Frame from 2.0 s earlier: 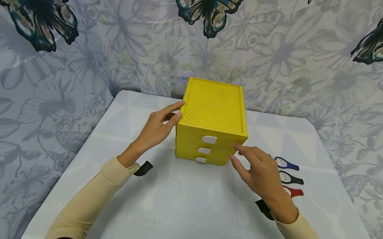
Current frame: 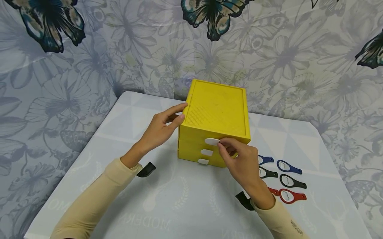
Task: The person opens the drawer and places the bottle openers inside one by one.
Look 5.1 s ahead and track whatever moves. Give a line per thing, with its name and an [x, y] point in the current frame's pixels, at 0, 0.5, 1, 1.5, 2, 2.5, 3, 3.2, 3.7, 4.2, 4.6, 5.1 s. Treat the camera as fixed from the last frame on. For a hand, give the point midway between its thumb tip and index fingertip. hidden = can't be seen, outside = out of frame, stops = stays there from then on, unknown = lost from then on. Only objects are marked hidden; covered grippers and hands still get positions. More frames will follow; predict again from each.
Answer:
yellow plastic drawer with white handle: [212, 139] [212, 142] [212, 146] [212, 149] [211, 153] [210, 157] [210, 160] stops
right hand: [219, 146] [219, 151] [217, 159] [217, 167] [216, 177] [215, 187] [214, 193] [214, 193] [222, 198] [241, 207] [253, 203] [271, 196]

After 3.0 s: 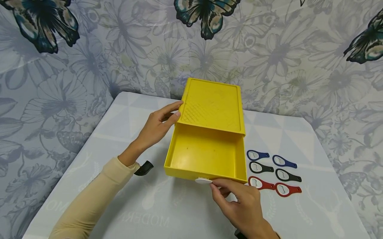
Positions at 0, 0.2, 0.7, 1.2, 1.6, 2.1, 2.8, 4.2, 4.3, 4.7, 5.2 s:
red bottle opener: [287, 190] [287, 190] [287, 190] [287, 190] [287, 190] [287, 190] [287, 190] [288, 188] [288, 187] [288, 187] [291, 178]
right hand: [210, 188] [210, 188] [217, 192] [236, 199] [248, 196] [266, 189] [284, 190] [282, 192] [282, 193] [281, 192] [283, 181]

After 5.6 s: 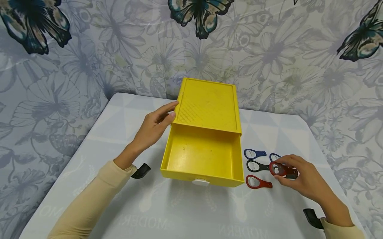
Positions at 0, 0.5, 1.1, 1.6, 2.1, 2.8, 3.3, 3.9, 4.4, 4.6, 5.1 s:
red bottle opener: [282, 170] [277, 163] [268, 155] [257, 150] [244, 149] [221, 148] [204, 149] [186, 157] [182, 156] [186, 156] [186, 156]
right hand: [276, 173] [270, 167] [261, 161] [251, 155] [237, 155] [214, 154] [200, 155] [186, 161] [183, 156] [186, 154] [202, 146]

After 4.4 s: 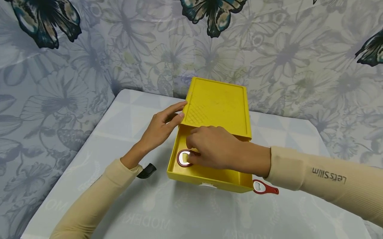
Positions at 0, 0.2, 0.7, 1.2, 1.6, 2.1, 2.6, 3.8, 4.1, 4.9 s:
right hand: [192, 158] [195, 156] [212, 149] [233, 143] [251, 142] [263, 150] [275, 161] [291, 184] [289, 186] [289, 183]

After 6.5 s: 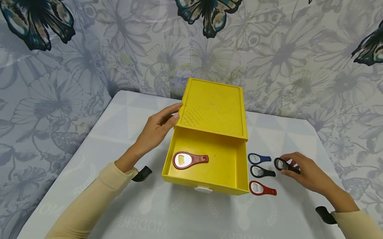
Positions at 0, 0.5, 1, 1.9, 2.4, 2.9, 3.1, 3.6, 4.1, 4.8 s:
black bottle opener: [287, 166] [284, 159] [278, 152] [260, 146] [242, 150] [231, 151] [226, 151] [221, 163] [216, 165] [215, 161]
right hand: [283, 167] [279, 160] [272, 154] [254, 150] [236, 153] [225, 154] [219, 155] [215, 168] [209, 170] [209, 164]

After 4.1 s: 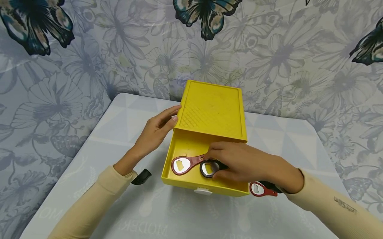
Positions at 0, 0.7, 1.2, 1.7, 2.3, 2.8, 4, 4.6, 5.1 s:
yellow plastic drawer with white handle: [205, 163] [205, 163] [205, 163] [205, 163] [205, 163] [205, 163] [209, 150] [210, 145] [210, 142]
right hand: [208, 172] [208, 166] [214, 166] [224, 184] [221, 213] [211, 205] [213, 168] [215, 152] [215, 146]

